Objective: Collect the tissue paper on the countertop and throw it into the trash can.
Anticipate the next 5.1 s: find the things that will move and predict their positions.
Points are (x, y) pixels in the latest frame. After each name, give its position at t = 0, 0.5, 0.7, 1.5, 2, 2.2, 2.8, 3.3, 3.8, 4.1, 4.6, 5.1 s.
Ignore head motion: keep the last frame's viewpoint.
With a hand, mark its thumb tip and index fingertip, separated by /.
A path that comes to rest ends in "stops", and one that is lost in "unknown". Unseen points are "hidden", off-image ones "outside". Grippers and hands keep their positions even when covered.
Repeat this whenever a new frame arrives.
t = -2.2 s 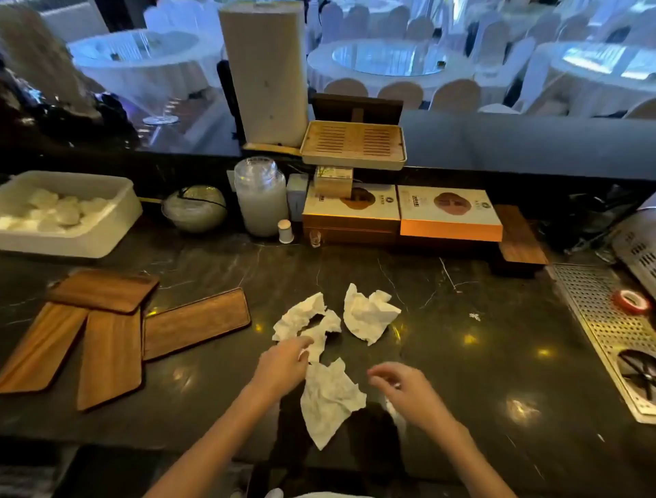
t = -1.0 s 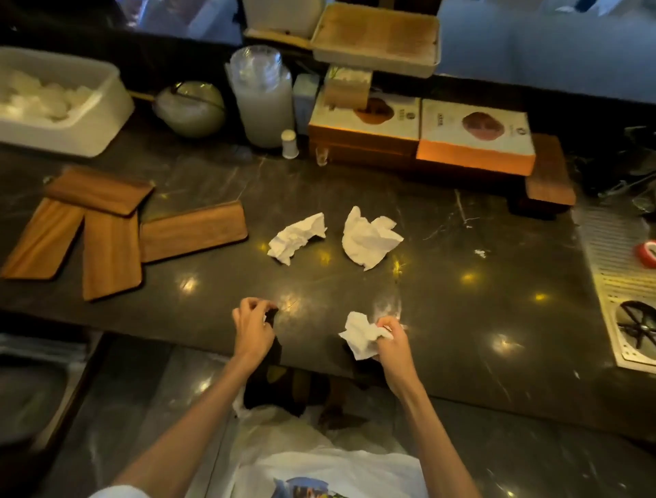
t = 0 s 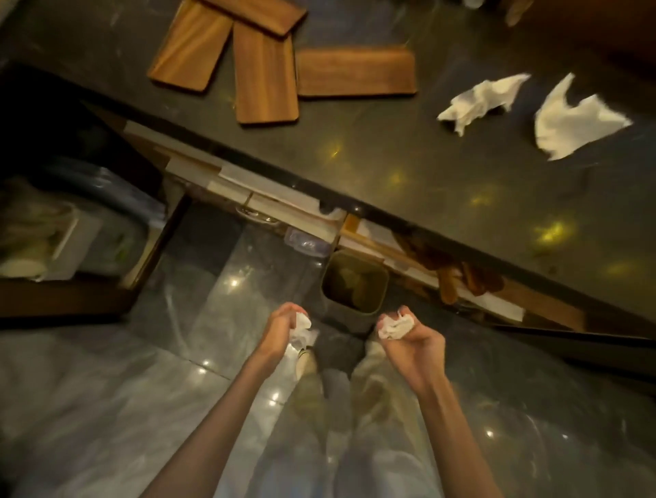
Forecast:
small crumpled white tissue: (301, 332) (315, 313) (322, 302) (341, 281) stops
large crumpled white tissue: (396, 327) (385, 310) (383, 316) (358, 291) stops
long crumpled white tissue: (482, 101) (482, 101) (482, 101) (482, 101) (482, 101) (482, 101) (482, 101) (503, 93) (461, 110) (459, 126) (462, 133) (379, 157)
wide crumpled white tissue: (574, 121) (574, 121) (574, 121) (574, 121) (574, 121) (574, 121) (574, 121) (565, 119) (529, 134) (531, 142) (586, 162) (455, 162)
left hand: (291, 325)/(306, 320) (320, 306)/(332, 304) (336, 299)/(340, 299) (344, 296)/(343, 286) (337, 285)/(332, 294) (350, 272)/(350, 278) (513, 129)/(513, 123) (533, 91)/(539, 66) (504, 115)/(492, 105) (495, 118)/(492, 111) (492, 112)/(478, 96) (396, 142)/(396, 132)
right hand: (400, 335)/(404, 318) (382, 308)/(383, 301) (381, 311)/(378, 308) (374, 303)/(378, 298) (409, 322)/(413, 329) (458, 313)/(459, 324) outside (632, 98)/(629, 89) (558, 126)/(562, 109) (571, 128)/(571, 122) (619, 156)/(620, 138) (494, 154)/(477, 131)

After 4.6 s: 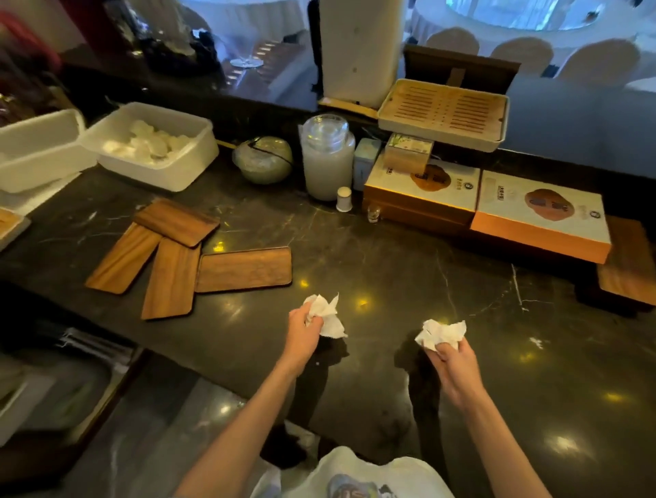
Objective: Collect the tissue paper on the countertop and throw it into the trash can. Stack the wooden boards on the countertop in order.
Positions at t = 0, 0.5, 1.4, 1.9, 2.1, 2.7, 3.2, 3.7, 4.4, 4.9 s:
long crumpled white tissue: (325, 315) (247, 344) (153, 452) (207, 483) outside (269, 448) hidden hidden hidden hidden
wide crumpled white tissue: (441, 334) (309, 348) outside outside outside (304, 475) hidden hidden hidden hidden
left hand: (318, 315)/(314, 298) (231, 350)/(238, 338) (121, 474)/(132, 464) outside/(206, 485) outside/(221, 493) (267, 451)/(267, 443) (254, 464)/(259, 458) (187, 472)/(197, 463) (134, 381)/(147, 367) (144, 307)/(155, 302)
right hand: (435, 345)/(438, 326) (300, 363)/(296, 338) outside outside outside (292, 475)/(303, 469) (283, 494)/(283, 490) (232, 494)/(244, 481) (193, 402)/(214, 375) (216, 315)/(229, 298)

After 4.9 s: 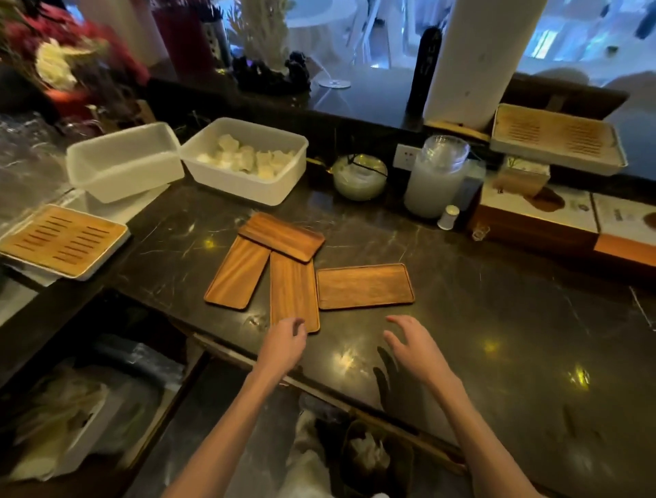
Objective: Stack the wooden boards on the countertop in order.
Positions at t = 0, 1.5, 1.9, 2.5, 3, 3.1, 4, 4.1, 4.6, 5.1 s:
brown wooden board: (365, 285) (500, 380) (492, 378) (510, 389) (543, 398) stops
reddish wooden board: (282, 236) (282, 236) (282, 236) (282, 236) (282, 236) (282, 236) (287, 232) (293, 223) (358, 272) (470, 351)
left hand: (304, 323)/(305, 317) (502, 389)/(497, 350) (519, 405)/(520, 371) (460, 368)/(460, 340) (302, 294)/(299, 275) (283, 281)/(280, 265) (246, 212)/(248, 214) (247, 197)/(252, 203) (314, 232)/(317, 235) (425, 311)/(426, 303)
right hand: (384, 333)/(386, 314) (598, 417)/(598, 392) (567, 423)/(578, 394) (505, 387)/(501, 352) (348, 315)/(340, 291) (326, 295)/(320, 275) (315, 238)/(319, 237) (323, 230)/(328, 227) (410, 286)/(414, 267) (544, 369)/(547, 360)

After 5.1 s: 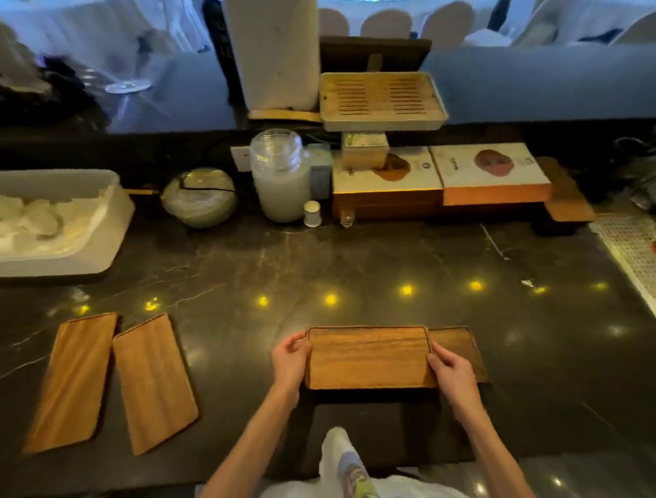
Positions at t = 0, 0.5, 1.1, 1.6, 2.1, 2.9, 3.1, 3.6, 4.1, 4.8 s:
reddish wooden board: (368, 357) (421, 357) (416, 360) (417, 359) (420, 357) (431, 347) (431, 347) (431, 347) hidden hidden
straight-grained wooden board: (155, 383) (155, 383) (155, 383) (155, 383) (155, 383) (161, 379) (182, 374) (308, 355) (416, 361) (415, 353)
left hand: (309, 345)/(308, 334) (378, 348)/(375, 335) (375, 351)/(370, 341) (370, 355)/(370, 346) (360, 354)/(357, 342) (130, 433)/(132, 424) (140, 422)/(139, 407) (238, 346)/(244, 341) (363, 361)/(360, 344) (383, 360)/(380, 348)
right hand: (430, 354)/(432, 340) (483, 353)/(482, 340) (483, 354)/(483, 340) (481, 355)/(480, 343) (476, 355)/(482, 340) (175, 394)/(178, 386) (196, 401)/(193, 396) (350, 354)/(353, 339) (483, 380)/(482, 356) (478, 375)/(481, 349)

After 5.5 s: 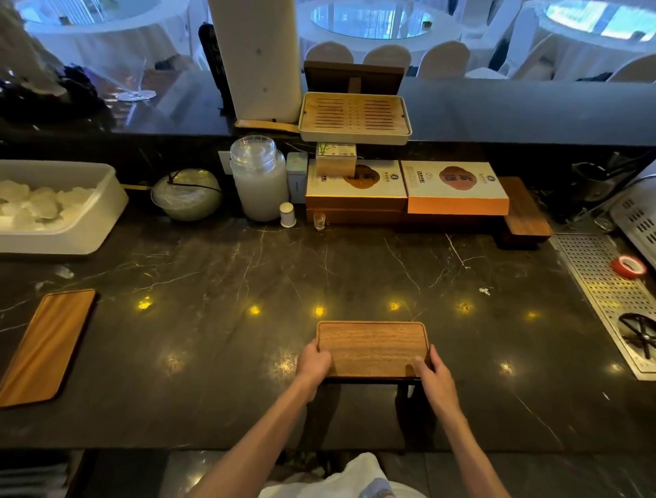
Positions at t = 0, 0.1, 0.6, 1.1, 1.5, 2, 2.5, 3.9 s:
straight-grained wooden board: (372, 349) (371, 350) (373, 350) (386, 340) (386, 340) (386, 340) (386, 340) hidden
diagonal-grained wooden board: (46, 347) (46, 347) (46, 347) (46, 347) (60, 342) (93, 333) (246, 328) (372, 349)
left hand: (330, 350)/(334, 341) (329, 351)/(334, 342) (320, 353)/(317, 343) (163, 355)/(168, 345) outside (39, 362)/(43, 350) (177, 305)/(186, 304) (340, 348)/(320, 337)
right hand: (415, 358)/(429, 345) (414, 359)/(426, 344) (409, 367)/(422, 340) (237, 353)/(233, 340) (82, 361)/(94, 352) (85, 353)/(90, 354) (283, 323)/(283, 317) (412, 348)/(425, 342)

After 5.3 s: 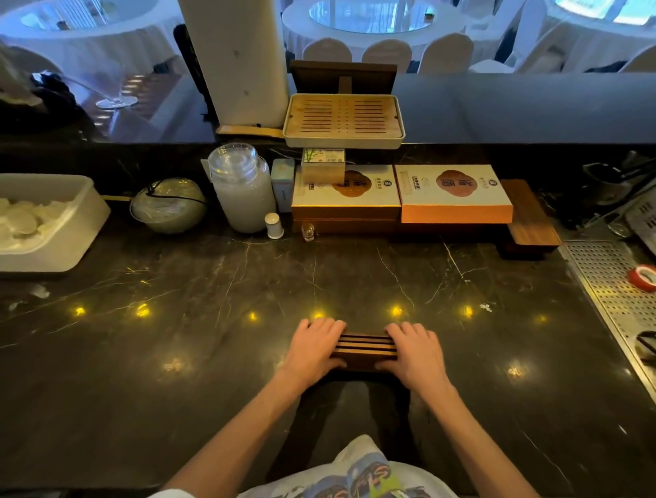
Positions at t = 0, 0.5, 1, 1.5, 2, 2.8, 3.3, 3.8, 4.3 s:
diagonal-grained wooden board: (362, 360) (356, 362) (356, 364) (359, 363) (361, 364) (360, 367) (358, 365) (353, 362) (345, 374)
left hand: (347, 359)/(345, 325) (321, 363)/(316, 335) (317, 365)/(311, 338) (320, 367)/(313, 334) (321, 362)/(315, 330) (294, 334)/(316, 340) (292, 331)/(316, 338) (329, 360)/(301, 332) (339, 359)/(326, 356)
right hand: (374, 362)/(381, 331) (390, 366)/(397, 337) (391, 368)/(398, 338) (392, 372)/(401, 342) (403, 366)/(411, 325) (422, 344)/(408, 337) (347, 367)/(354, 337) (345, 360)/(357, 337) (347, 360)/(358, 344)

